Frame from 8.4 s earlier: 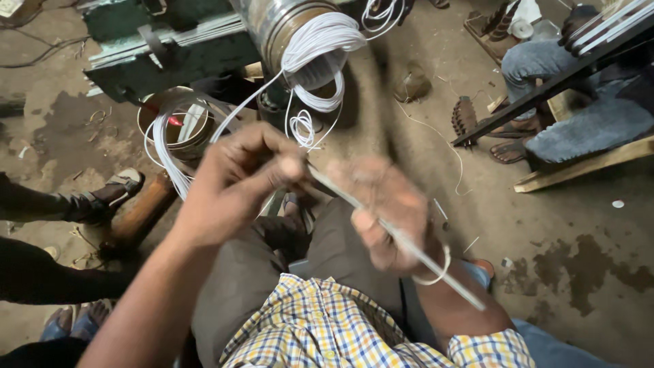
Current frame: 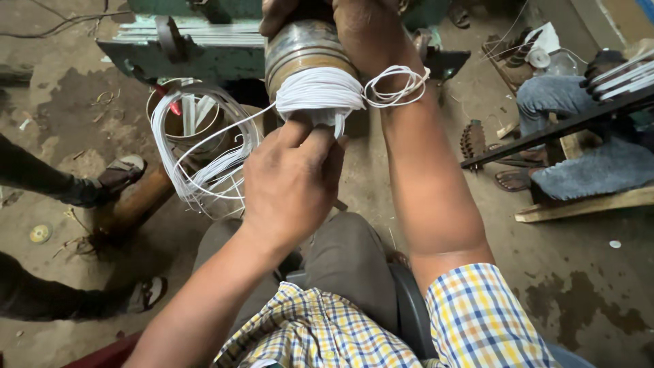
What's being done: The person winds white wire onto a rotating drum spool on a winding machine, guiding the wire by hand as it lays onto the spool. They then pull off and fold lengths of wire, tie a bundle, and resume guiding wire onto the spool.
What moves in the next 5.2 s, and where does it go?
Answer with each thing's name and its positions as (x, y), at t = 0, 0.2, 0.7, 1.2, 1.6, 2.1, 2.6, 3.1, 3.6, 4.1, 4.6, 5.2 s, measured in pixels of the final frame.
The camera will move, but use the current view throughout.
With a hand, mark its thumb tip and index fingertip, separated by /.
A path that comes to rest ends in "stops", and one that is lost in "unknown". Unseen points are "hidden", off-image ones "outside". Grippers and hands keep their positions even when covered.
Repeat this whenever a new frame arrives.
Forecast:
left hand: (341, 147)/(327, 147) (339, 141)/(324, 145) (326, 152)/(322, 137) (320, 146)/(318, 135) (315, 140)/(323, 132) (306, 155)/(306, 129) (312, 152)/(320, 139) (317, 143)/(318, 124) (316, 137)/(278, 79) (302, 137)/(277, 85) (316, 136)/(281, 75) (304, 159)/(300, 129)

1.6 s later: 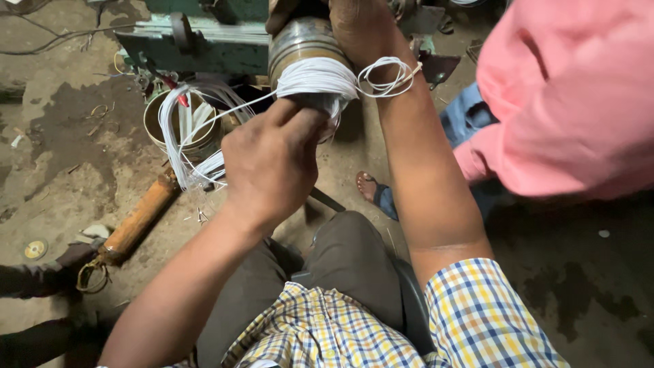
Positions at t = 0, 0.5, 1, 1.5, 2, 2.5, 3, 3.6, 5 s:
left hand: (316, 131)/(324, 123) (308, 146)/(308, 120) (313, 144)/(320, 132) (317, 136)/(318, 117) (316, 131)/(277, 78) (303, 131)/(277, 82) (317, 127)/(280, 73) (305, 152)/(301, 123) (303, 160)/(309, 133)
right hand: outside/(282, 6) (420, 66)/(425, 12) (345, 141)/(342, 132) (345, 128)/(344, 118) (332, 134)/(349, 87) (324, 131)/(340, 99) (341, 129)/(343, 96) (328, 142)/(332, 122) (330, 153)/(323, 132)

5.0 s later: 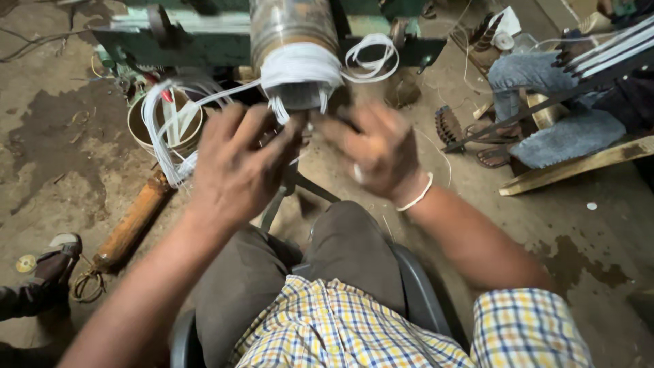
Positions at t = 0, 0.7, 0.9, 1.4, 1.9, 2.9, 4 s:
large loose coil of white wire: (179, 128) (179, 128) (179, 128) (179, 128) (179, 128) (214, 129) (237, 165)
left hand: (296, 149)/(300, 120) (290, 114)/(259, 78) (302, 117)/(282, 78) (280, 133)/(277, 103) (277, 155)/(256, 120) (182, 111)/(186, 121) (204, 153)/(219, 155)
right hand: (323, 140)/(315, 118) (319, 113)/(328, 86) (320, 104)/(314, 92) (314, 111)/(319, 107) (348, 113)/(339, 116) (218, 170)/(229, 127) (244, 155)/(263, 146)

